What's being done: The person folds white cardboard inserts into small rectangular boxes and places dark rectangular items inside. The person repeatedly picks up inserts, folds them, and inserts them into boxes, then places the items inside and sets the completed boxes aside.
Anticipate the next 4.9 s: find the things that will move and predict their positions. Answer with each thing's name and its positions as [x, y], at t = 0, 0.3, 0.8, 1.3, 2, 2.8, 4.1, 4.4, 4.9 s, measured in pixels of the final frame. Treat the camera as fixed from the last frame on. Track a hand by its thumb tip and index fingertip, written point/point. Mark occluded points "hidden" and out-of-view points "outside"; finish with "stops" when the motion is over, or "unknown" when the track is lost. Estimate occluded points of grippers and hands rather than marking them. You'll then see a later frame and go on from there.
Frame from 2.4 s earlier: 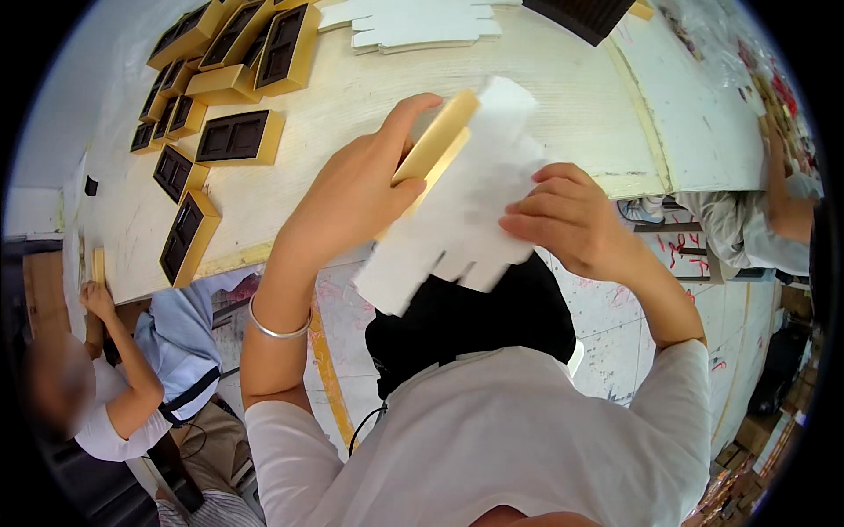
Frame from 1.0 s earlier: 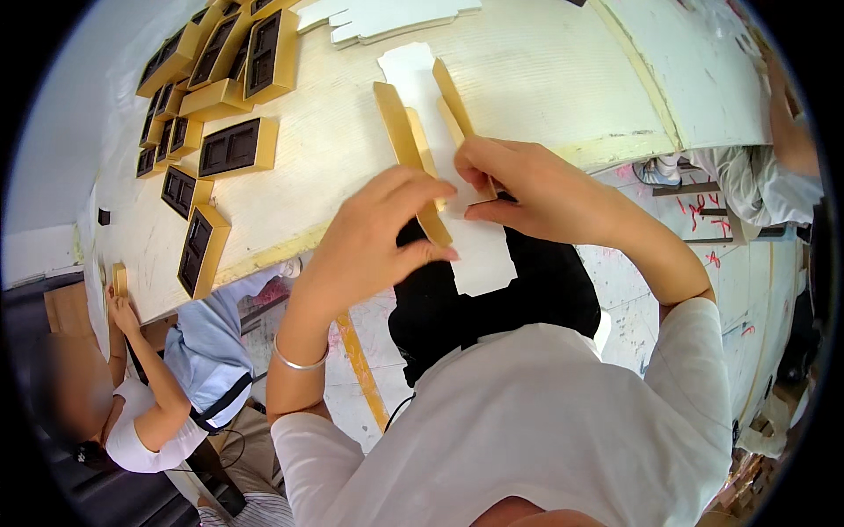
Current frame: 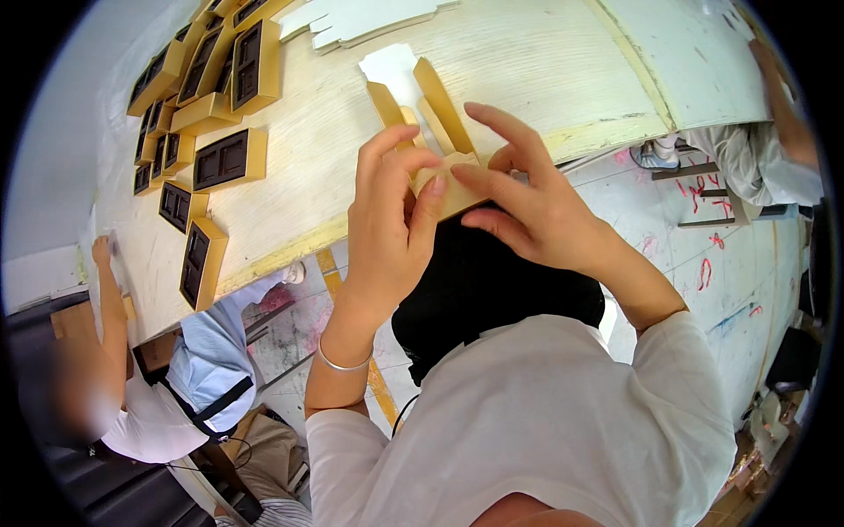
gold and white cardboard box: [425, 134] [424, 136] [414, 142] [405, 146] [390, 132] [401, 138] [442, 164] [430, 166] [422, 187]
dark brown plastic tray: hidden hidden hidden hidden hidden hidden [438, 134] [422, 131] [422, 155]
left hand: [436, 177]/[429, 159] [448, 218]/[438, 206] [427, 211]/[416, 156] [429, 202]/[416, 187] [418, 183]/[402, 154] [408, 209]/[384, 200] [409, 184]/[387, 104] [414, 182]/[381, 104] [438, 191]/[420, 107]
right hand: [472, 199]/[469, 180] [469, 223]/[457, 207] [460, 208]/[458, 199] [448, 182]/[459, 170] [440, 183]/[418, 144] [456, 132]/[415, 92] [488, 139]/[436, 90] [497, 162]/[439, 114] [499, 170]/[451, 142]

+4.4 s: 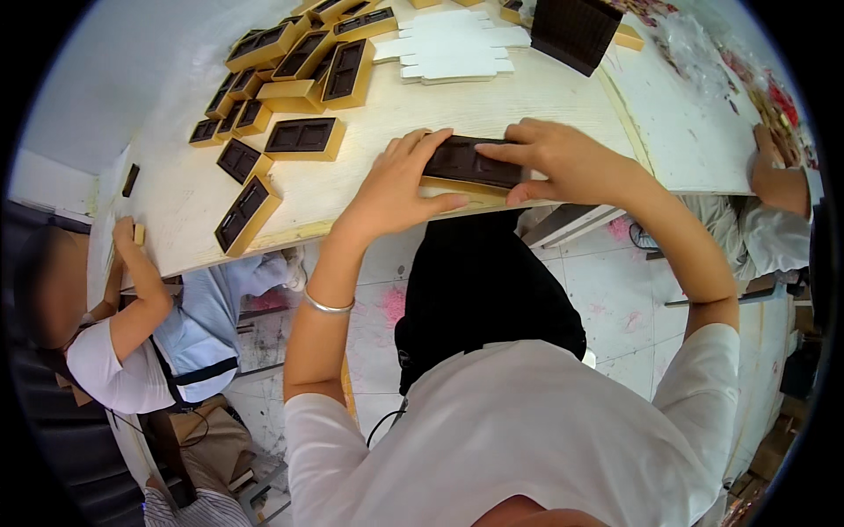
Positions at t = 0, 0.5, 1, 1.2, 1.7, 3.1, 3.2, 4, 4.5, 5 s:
gold and white cardboard box: [472, 188] [463, 203] [466, 207] [464, 208] hidden hidden hidden hidden hidden hidden
dark brown plastic tray: [472, 161] [468, 179] [470, 188] [469, 188] hidden hidden hidden hidden hidden hidden
gold and white cardboard box: [451, 43] [451, 43] [451, 43] [451, 43] [451, 43] [485, 177] [484, 178] [484, 220] [480, 203] [476, 192]
left hand: [455, 199]/[446, 134] [472, 210]/[475, 143] [479, 221]/[473, 151] [482, 228]/[472, 158] [450, 107]/[443, 65] [478, 229]/[477, 213] [477, 221]/[474, 211] [458, 180]/[456, 158] [457, 168]/[459, 152] [439, 170]/[456, 149]
right hand: [522, 194]/[488, 151] [522, 201]/[492, 173] [506, 247]/[485, 193] [492, 243]/[479, 193] outside [517, 233]/[516, 215] [516, 227]/[515, 216] [563, 220]/[536, 186] [516, 241]/[514, 220] [491, 224]/[485, 210]

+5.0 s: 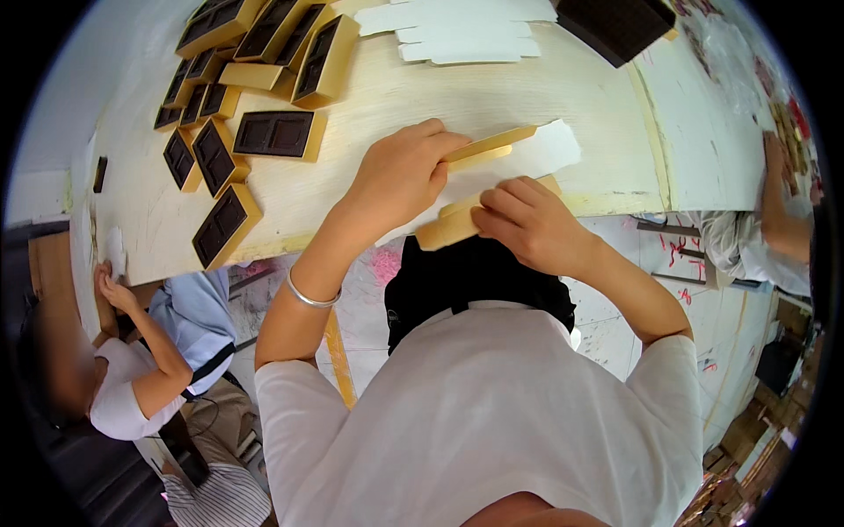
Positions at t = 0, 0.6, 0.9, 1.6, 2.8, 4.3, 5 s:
gold and white cardboard box: [477, 182] [438, 162] [466, 177] [482, 170] [467, 170] [446, 152] [457, 167]
left hand: [440, 167]/[460, 143] [419, 183]/[456, 141] [454, 262]/[473, 208] [506, 225]/[485, 213] [467, 229]/[473, 186] [458, 191]/[451, 157] [475, 226]/[450, 216]
right hand: [494, 233]/[490, 219] [448, 241]/[444, 223] [486, 234]/[493, 226] [522, 236]/[509, 209] [504, 236]/[493, 213] [481, 201]/[485, 177] [493, 132]/[475, 112]

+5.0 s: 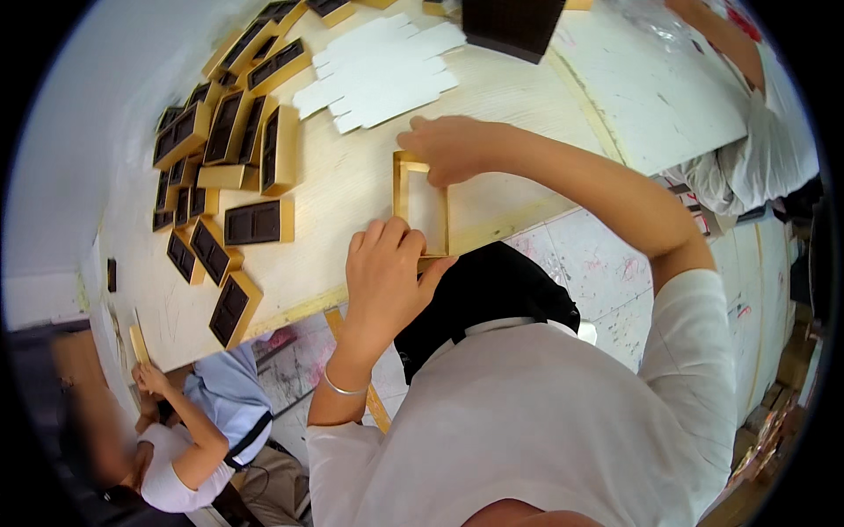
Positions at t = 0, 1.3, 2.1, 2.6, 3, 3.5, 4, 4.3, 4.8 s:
gold and white cardboard box: [421, 208] [429, 200] [452, 230] [446, 237] [431, 240] [430, 240] hidden hidden hidden
dark brown plastic tray: hidden outside [442, 206] [446, 217] [435, 218] [432, 219] hidden hidden hidden
gold and white cardboard box: [380, 71] [380, 71] [380, 71] [380, 71] [380, 71] [380, 71] [381, 63] [379, 54] [438, 212]
left hand: [443, 260]/[418, 258] [421, 245]/[384, 195] [428, 251]/[410, 186] [453, 251]/[436, 178] [453, 253]/[437, 178] [442, 249]/[416, 176] [387, 128]/[383, 107] [357, 105]/[355, 102] [452, 265]/[441, 236]
right hand: [441, 168]/[421, 154] outside [495, 194]/[447, 160] [506, 221]/[472, 210] [486, 233]/[457, 215] [468, 261]/[446, 225] outside [501, 146]/[480, 111] [502, 243]/[484, 218]

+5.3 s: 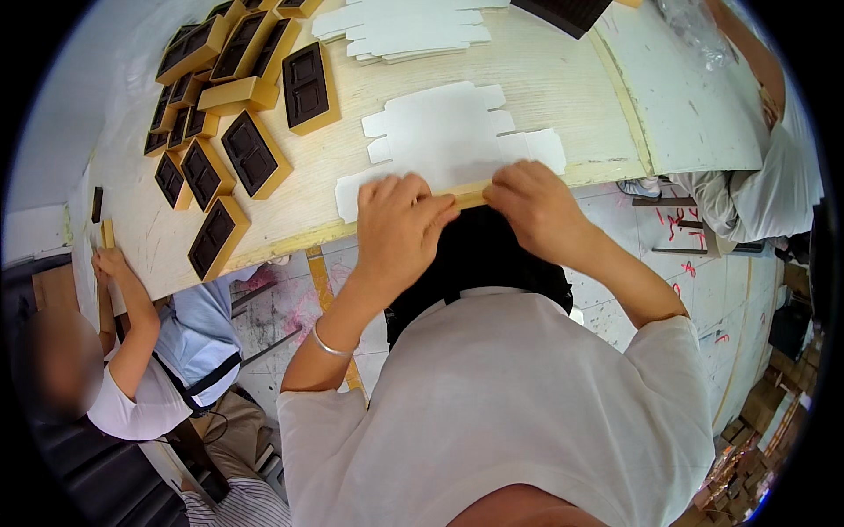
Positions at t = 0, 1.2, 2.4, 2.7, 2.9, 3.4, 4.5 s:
gold and white cardboard box: [446, 152] [452, 160] [467, 170] [463, 162] [452, 153] [455, 133] [448, 155]
left hand: [451, 214]/[445, 193] [423, 141]/[449, 106] [454, 241]/[465, 200] [474, 215]/[464, 208] [464, 206]/[458, 199] [463, 192]/[453, 163] [445, 210]/[436, 192]
right hand: [496, 203]/[491, 190] [467, 197]/[465, 182] [496, 223]/[494, 213] [498, 227]/[481, 202] [503, 232]/[477, 204] [477, 195]/[480, 177] [507, 181]/[489, 162]

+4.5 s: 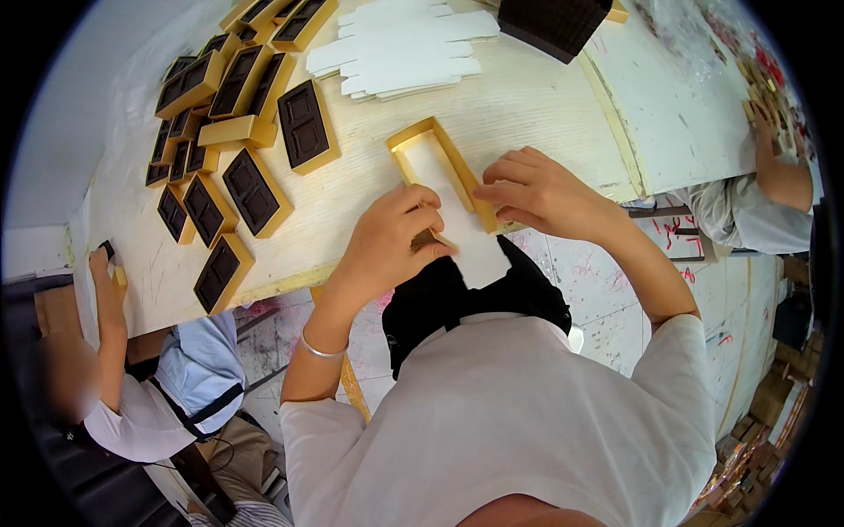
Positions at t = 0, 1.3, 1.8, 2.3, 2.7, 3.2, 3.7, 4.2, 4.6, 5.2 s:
gold and white cardboard box: [446, 191] [432, 172] [444, 180] [446, 175] [451, 181] [467, 204] [462, 216] [465, 222] [465, 223] hidden
dark brown plastic tray: hidden hidden outside outside [523, 101] [462, 178] [461, 192] [465, 194] [462, 193] hidden
left hand: [444, 244]/[435, 227] [445, 213]/[439, 210] [439, 231]/[420, 207] [428, 221]/[402, 172] [434, 221]/[409, 159] [432, 223]/[431, 154] [435, 227]/[439, 160] [461, 219]/[468, 166] [454, 228]/[467, 171] outside
right hand: [503, 213]/[485, 196] [461, 229]/[461, 218] [598, 18]/outside [602, 6]/outside [591, 59]/[573, 56] [506, 187]/[484, 124] [521, 220]/[488, 179] [513, 217]/[477, 193] [497, 223]/[469, 192] outside

